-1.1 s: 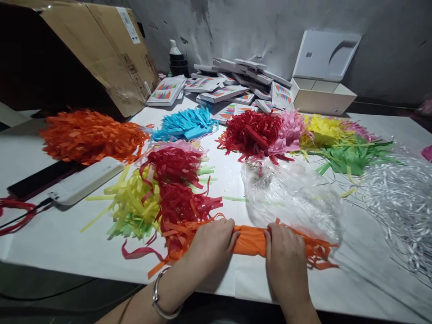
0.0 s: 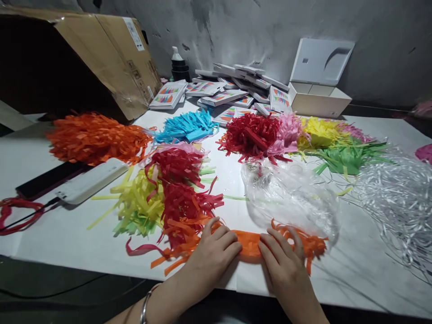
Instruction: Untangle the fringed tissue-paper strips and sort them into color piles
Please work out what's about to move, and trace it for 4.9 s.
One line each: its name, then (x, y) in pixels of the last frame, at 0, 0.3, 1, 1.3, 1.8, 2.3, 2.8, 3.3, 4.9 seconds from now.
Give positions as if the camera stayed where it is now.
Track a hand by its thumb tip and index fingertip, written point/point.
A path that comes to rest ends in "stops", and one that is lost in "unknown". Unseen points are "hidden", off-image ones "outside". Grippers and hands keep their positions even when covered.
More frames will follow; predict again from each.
orange fringed tissue-paper strip: (250, 245) (251, 241) (248, 240) (247, 244) (250, 245) (247, 244) (251, 247) (251, 246) (289, 274)
left hand: (236, 247)/(241, 251) (233, 238)/(233, 246) (239, 239)/(240, 234) (239, 240)/(237, 249) (230, 236)/(231, 240) (243, 243)/(241, 247) (239, 240)/(238, 246) (245, 246)/(242, 250) (301, 235)/(302, 243)
right hand: (268, 252)/(256, 246) (272, 248)/(268, 248) (262, 247)/(253, 246) (262, 248)/(254, 253) (273, 245)/(270, 246) (253, 247)/(249, 251) (270, 249)/(262, 252) (264, 250)/(256, 255) (317, 271)/(298, 275)

